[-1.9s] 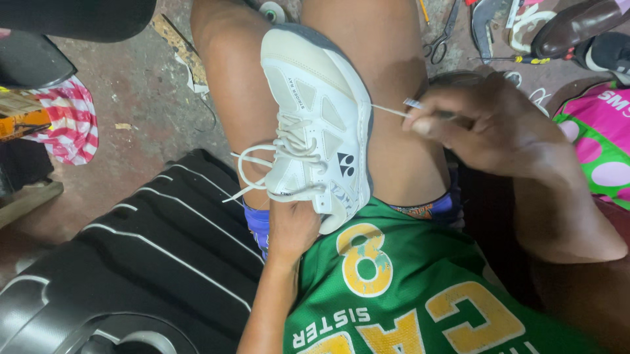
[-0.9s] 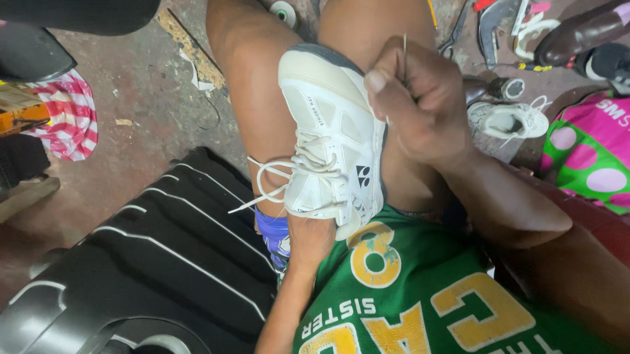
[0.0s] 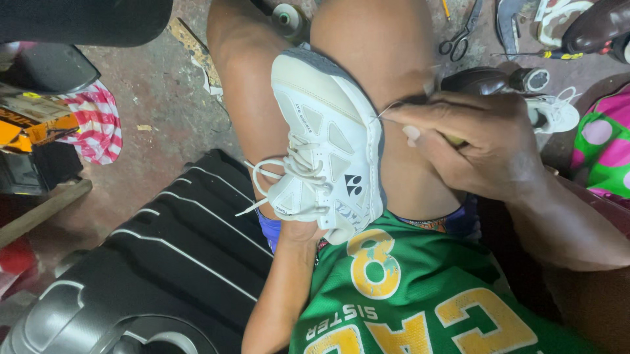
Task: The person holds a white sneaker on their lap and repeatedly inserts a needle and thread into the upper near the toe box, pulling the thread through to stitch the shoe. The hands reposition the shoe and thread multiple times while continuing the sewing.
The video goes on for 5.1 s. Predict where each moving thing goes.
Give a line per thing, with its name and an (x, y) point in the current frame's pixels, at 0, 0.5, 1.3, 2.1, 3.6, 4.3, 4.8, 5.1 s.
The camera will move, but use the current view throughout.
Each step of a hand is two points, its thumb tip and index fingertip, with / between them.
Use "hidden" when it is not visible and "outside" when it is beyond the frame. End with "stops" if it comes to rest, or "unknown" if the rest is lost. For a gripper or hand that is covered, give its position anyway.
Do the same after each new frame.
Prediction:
white Yonex sneaker: (329, 148) (321, 143) (315, 144) (322, 145) (324, 154) (323, 146) (346, 158) (346, 158)
stitching awl with wooden handle: (438, 133) (413, 123) (372, 115) (385, 102) (371, 112) (389, 100) (491, 61) (488, 109)
white stitching thread: (390, 106) (419, 74) (409, 57) (247, 233) (399, 27) (406, 38) (399, 84) (396, 111)
left hand: (319, 174)/(327, 148) (312, 172)/(324, 142) (313, 175)/(326, 146) (251, 236)/(259, 231) (319, 166)/(327, 135) (319, 172)/(319, 140) (296, 233)/(301, 217) (323, 195)/(293, 179)
right hand: (413, 128)/(398, 113) (409, 126)/(382, 109) (402, 106)/(390, 108) (383, 111)/(387, 98) (388, 123)/(381, 111) (386, 118)/(412, 98) (439, 81)/(502, 77) (427, 119)/(484, 103)

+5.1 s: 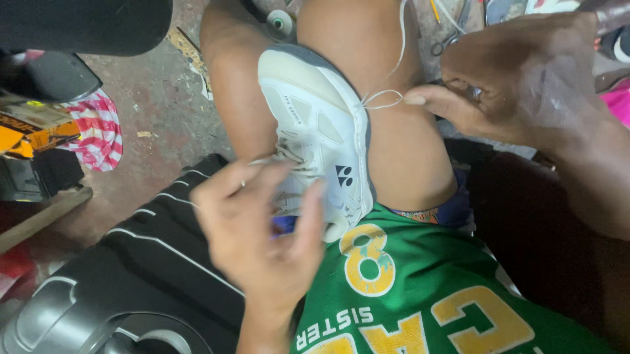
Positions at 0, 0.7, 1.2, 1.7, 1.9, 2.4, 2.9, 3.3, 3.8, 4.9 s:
white Yonex sneaker: (320, 136) (320, 136) (320, 136) (320, 136) (320, 136) (320, 136) (322, 153) (319, 162) (319, 141) (316, 132)
stitching awl with wooden handle: (474, 92) (422, 95) (385, 118) (432, 91) (451, 80) (464, 76) (390, 114) (383, 115) hidden (407, 98)
white stitching thread: (384, 98) (374, 91) (350, 132) (381, 136) (383, 137) (403, 103) (365, 115) (262, 256) (365, 112) hidden
left hand: (312, 180)/(281, 163) (315, 112)/(303, 70) (384, 139)/(330, 46) (406, 156)/(326, 43) (411, 155)/(329, 40) (253, 247)/(256, 239) (310, 203)/(310, 209) (260, 249)/(267, 257) (320, 197)/(326, 186) (310, 186)/(317, 186)
right hand: (415, 105)/(471, 88) (403, 123)/(405, 103) (367, 135)/(370, 120) (470, 65)/(474, 45) (466, 88)/(462, 65) (465, 75)/(445, 44) (344, 138)/(357, 71) (342, 151)/(351, 81) (423, 105)/(400, 41) (381, 105)/(390, 95)

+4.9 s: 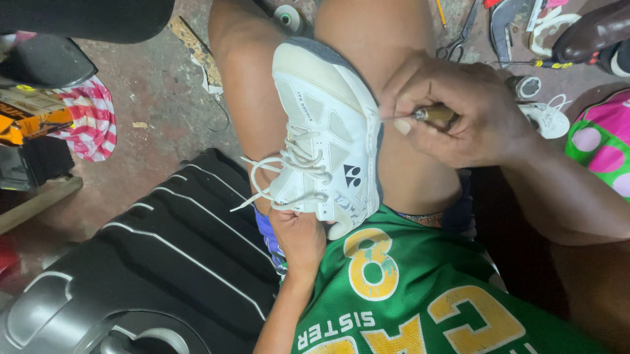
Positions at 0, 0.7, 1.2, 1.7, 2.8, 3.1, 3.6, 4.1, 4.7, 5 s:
stitching awl with wooden handle: (423, 115) (414, 116) (460, 97) (371, 118) (413, 114) (424, 113) (448, 81) (360, 92) (400, 78) (566, 49)
white stitching thread: hidden (383, 104) (423, 108) hidden (414, 79) (413, 36) (386, 65) (318, 34) (304, 28) (448, 66)
left hand: (315, 192)/(322, 192) (314, 193)/(317, 189) (319, 191)/(315, 177) (332, 194)/(332, 176) (301, 160)/(320, 133) (314, 174)/(321, 148) (330, 191)/(328, 168) (343, 210)/(337, 188) (344, 182)/(338, 154) (343, 169)/(334, 142)
right hand: (396, 120)/(408, 111) (386, 117)/(395, 108) (443, 105)/(434, 113) (345, 113)/(361, 118) (477, 73)/(483, 56) (393, 135)/(397, 92) (415, 98)/(423, 115) (327, 85)/(344, 93) (395, 53)/(395, 75) (579, 23)/(538, 50)

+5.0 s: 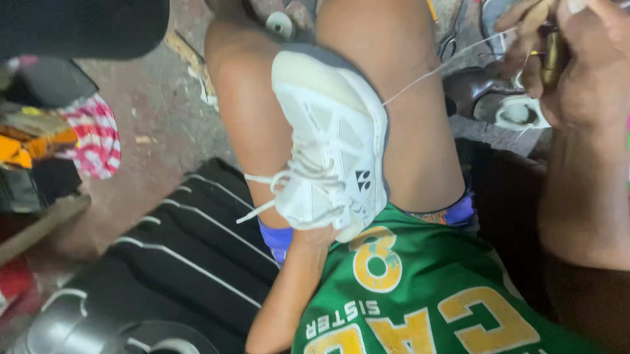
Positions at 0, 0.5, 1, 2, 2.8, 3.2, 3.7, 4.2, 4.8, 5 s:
white Yonex sneaker: (331, 145) (333, 151) (333, 152) (331, 156) (343, 131) (353, 125) (349, 135) (334, 138) (328, 149) (330, 149)
stitching awl with wooden handle: (552, 44) (428, 106) (404, 113) (368, 104) (390, 88) (430, 84) (430, 90) (418, 89) (384, 104) (382, 106)
white stitching thread: (438, 69) (392, 107) (392, 107) hidden (260, 241) (276, 242) (275, 235) hidden hidden hidden
left hand: (343, 176)/(332, 150) (342, 175)/(334, 150) (339, 172)/(336, 150) (332, 171)/(335, 153) (262, 247)/(271, 240) (300, 217)/(290, 213) (303, 217)/(289, 213) (306, 222)/(313, 223) (335, 163)/(334, 141) (329, 160)/(326, 138)
right hand: (563, 18)/(525, 47) (424, 120)/(407, 105) (427, 119)/(398, 99) (378, 53)/(353, 30) (396, 94)/(396, 88) (401, 91)/(406, 88) (403, 94)/(405, 88) (398, 106)/(393, 91) (401, 109)/(392, 100) (402, 115)/(393, 106)

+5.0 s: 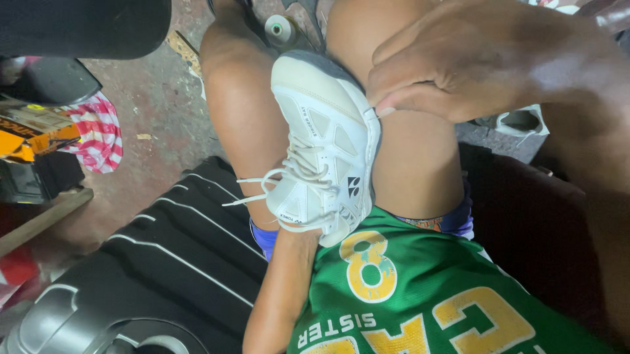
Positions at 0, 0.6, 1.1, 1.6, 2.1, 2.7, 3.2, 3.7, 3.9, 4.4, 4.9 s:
white Yonex sneaker: (325, 148) (322, 146) (319, 145) (343, 129) (343, 129) (343, 129) (343, 129) (343, 129) (345, 125) (326, 139) (323, 144)
stitching awl with wooden handle: (374, 107) (408, 88) (436, 73) (473, 88) (417, 119) (422, 109) (430, 118) (456, 74) (414, 103) (379, 108) (412, 109)
white stitching thread: hidden hidden (382, 98) (386, 92) (384, 116) (392, 135) (380, 142) (402, 96) (388, 105) (265, 246) (351, 122)
left hand: (323, 160)/(322, 136) (326, 164)/(325, 138) (320, 197)/(316, 170) (334, 183)/(300, 158) (327, 125)/(314, 90) (396, 149)/(346, 43) (395, 152)/(338, 47) (276, 238)/(277, 222) (333, 211)/(323, 207) (261, 253)/(260, 263) (312, 212)/(319, 200)
right hand: (394, 117)/(386, 108) (379, 113)/(384, 98) (414, 97)/(467, 65) (424, 109)/(487, 93) (387, 135)/(396, 114) (397, 116)/(400, 96) (438, 109)/(431, 93) (446, 105)/(433, 65) (373, 140)/(384, 74) (337, 144)/(347, 79) (394, 146)/(380, 53)

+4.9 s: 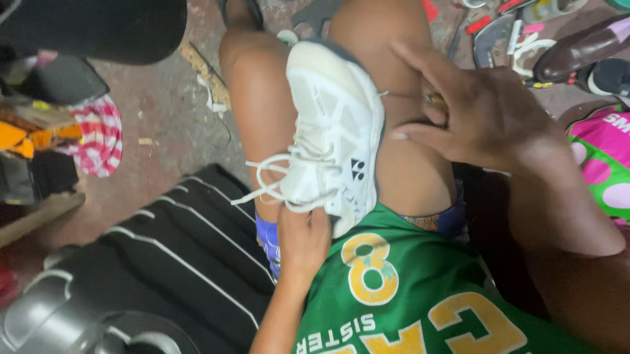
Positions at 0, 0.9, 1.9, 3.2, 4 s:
stitching awl with wooden handle: (431, 99) (382, 64) (452, 96) (496, 65) (412, 87)
white stitching thread: (382, 94) hidden (405, 126) (425, 84) (383, 31)
left hand: (321, 196)/(329, 186) (314, 190)/(314, 176) (325, 187)/(321, 168) (324, 154)/(338, 128) (311, 149)/(339, 125)
right hand: (409, 135)/(407, 44) (381, 79)/(367, 55) (427, 109)/(425, 117) (498, 32)/(486, 58) (433, 93)/(410, 74)

